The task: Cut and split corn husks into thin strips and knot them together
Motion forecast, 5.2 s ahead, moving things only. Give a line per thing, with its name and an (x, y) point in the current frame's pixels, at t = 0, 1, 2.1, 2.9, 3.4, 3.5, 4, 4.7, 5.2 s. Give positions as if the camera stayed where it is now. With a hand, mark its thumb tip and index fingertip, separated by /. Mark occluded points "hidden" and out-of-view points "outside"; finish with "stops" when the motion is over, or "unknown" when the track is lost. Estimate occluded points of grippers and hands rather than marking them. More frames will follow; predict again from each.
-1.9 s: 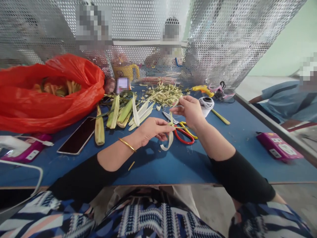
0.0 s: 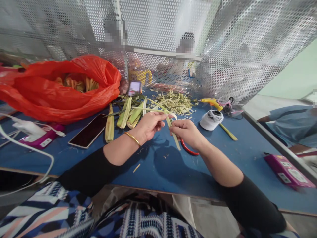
thin knotted corn husk strips: (168, 119) (168, 119) (175, 128) (176, 125) (169, 115) (169, 116) (168, 116) (168, 118) (172, 121)
left hand: (170, 116)/(171, 118) (170, 117)/(168, 121) (179, 126)/(178, 133) (179, 122)/(178, 129) (173, 117)/(173, 116) (172, 117)/(172, 116) (171, 117)/(170, 114) (173, 117)/(170, 118) (176, 122)/(173, 124)
right hand: (169, 129)/(173, 135) (175, 123)/(183, 130) (178, 114)/(186, 125) (188, 109)/(187, 115) (168, 125)/(174, 133) (171, 127)/(177, 133) (172, 132)/(176, 137) (171, 121)/(173, 127) (174, 115)/(179, 125)

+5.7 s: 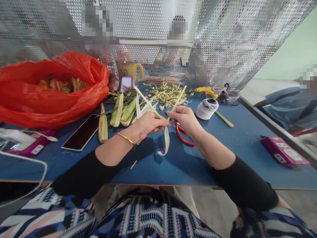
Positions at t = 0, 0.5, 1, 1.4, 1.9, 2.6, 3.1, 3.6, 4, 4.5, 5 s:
thin knotted corn husk strips: (167, 122) (168, 125) (168, 121) (159, 111) (161, 109) (161, 108) (171, 108) (169, 109) (165, 111) (165, 120) (171, 138)
left hand: (171, 124)/(170, 127) (175, 131)/(169, 137) (174, 120)/(169, 129) (166, 111)/(164, 113) (165, 109)/(165, 105) (166, 110)/(165, 107) (162, 115)/(163, 107) (167, 114)/(166, 112) (167, 110)/(169, 114) (170, 116)/(169, 121) (179, 131)/(176, 141)
right hand: (166, 110)/(173, 119) (164, 116)/(167, 121) (173, 105)/(173, 111) (161, 117)/(173, 125) (161, 116)/(166, 124) (167, 110)/(168, 112) (170, 107)/(172, 111) (169, 108)/(169, 111) (170, 109)/(172, 112) (170, 113)/(173, 116) (164, 114)/(169, 119)

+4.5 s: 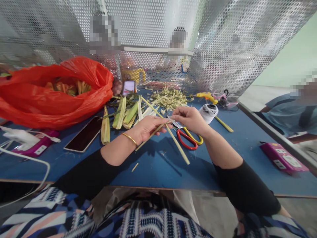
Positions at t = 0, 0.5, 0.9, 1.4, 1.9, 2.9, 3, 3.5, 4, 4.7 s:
thin knotted corn husk strips: (166, 124) (172, 141) (158, 119) (155, 117) (159, 118) (166, 117) (166, 117) (159, 115) (169, 118) (164, 118)
left hand: (171, 120)/(170, 124) (180, 135)/(177, 144) (160, 115)/(163, 116) (154, 110)/(163, 110) (163, 113)/(164, 117) (162, 117)/(167, 113) (166, 118)/(168, 114) (160, 112)/(158, 110) (172, 121)/(169, 122) (163, 116)/(162, 118)
right hand: (171, 117)/(174, 119) (166, 118)/(171, 122) (167, 124)/(166, 127) (156, 130)/(152, 128) (161, 124)/(159, 127) (171, 119)/(172, 118) (171, 119)/(172, 118) (168, 121)/(162, 117) (173, 113)/(177, 119) (172, 118)/(172, 116)

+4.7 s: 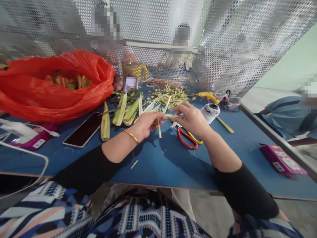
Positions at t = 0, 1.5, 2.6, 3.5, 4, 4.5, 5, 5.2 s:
thin knotted corn husk strips: (164, 116) (166, 116) (170, 119) (169, 121) (167, 117) (168, 118) (174, 129) (174, 130)
left hand: (164, 114)/(163, 116) (168, 119)/(167, 118) (167, 122)/(171, 123) (166, 123)/(169, 109) (166, 119)/(167, 119) (167, 121)/(172, 117) (174, 131)/(179, 130) (174, 131)/(179, 131)
right hand: (173, 116)/(173, 115) (170, 114)/(171, 120) (170, 115)/(170, 117) (171, 119)/(170, 116) (168, 121)/(173, 116) (173, 117)/(172, 116) (169, 121)/(173, 125) (168, 123)/(171, 124)

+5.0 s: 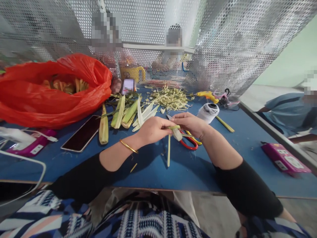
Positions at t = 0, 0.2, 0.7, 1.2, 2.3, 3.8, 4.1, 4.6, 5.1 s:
thin knotted corn husk strips: (173, 130) (173, 131) (173, 133) (174, 136) (169, 126) (158, 115) (162, 115) (164, 118) (168, 123)
left hand: (173, 132)/(179, 132) (173, 132)/(178, 132) (170, 132)/(176, 133) (178, 140)/(175, 143) (172, 124)/(171, 129) (165, 116)/(165, 115) (166, 116)/(163, 116) (166, 122)/(162, 122) (173, 123)/(165, 128)
right hand: (168, 123)/(172, 126) (167, 125)/(170, 126) (168, 125)/(171, 126) (174, 107)/(178, 111) (173, 122)/(174, 127) (159, 136)/(152, 133) (168, 116)/(168, 120) (171, 126)/(174, 130) (167, 116)/(172, 122)

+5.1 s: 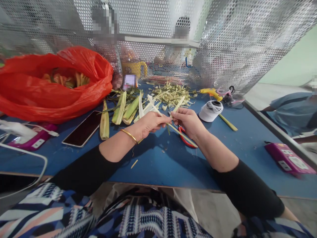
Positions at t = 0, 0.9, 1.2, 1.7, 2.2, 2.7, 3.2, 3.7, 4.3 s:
thin knotted corn husk strips: (170, 120) (174, 129) (175, 129) (176, 128) (161, 110) (161, 110) (163, 111) (167, 114) (170, 123)
left hand: (176, 120)/(167, 125) (182, 135)/(174, 136) (180, 138)/(173, 141) (184, 130)/(178, 138) (161, 105)/(167, 105) (163, 109)/(167, 106) (168, 110)/(166, 114) (169, 110)/(170, 117) (174, 124)/(172, 128)
right hand: (169, 113)/(175, 118) (169, 114)/(174, 118) (171, 110)/(176, 115) (174, 107)/(175, 114) (160, 121)/(167, 129) (166, 118)/(170, 126) (172, 115)/(170, 118) (174, 111)/(177, 120) (174, 108)/(180, 119)

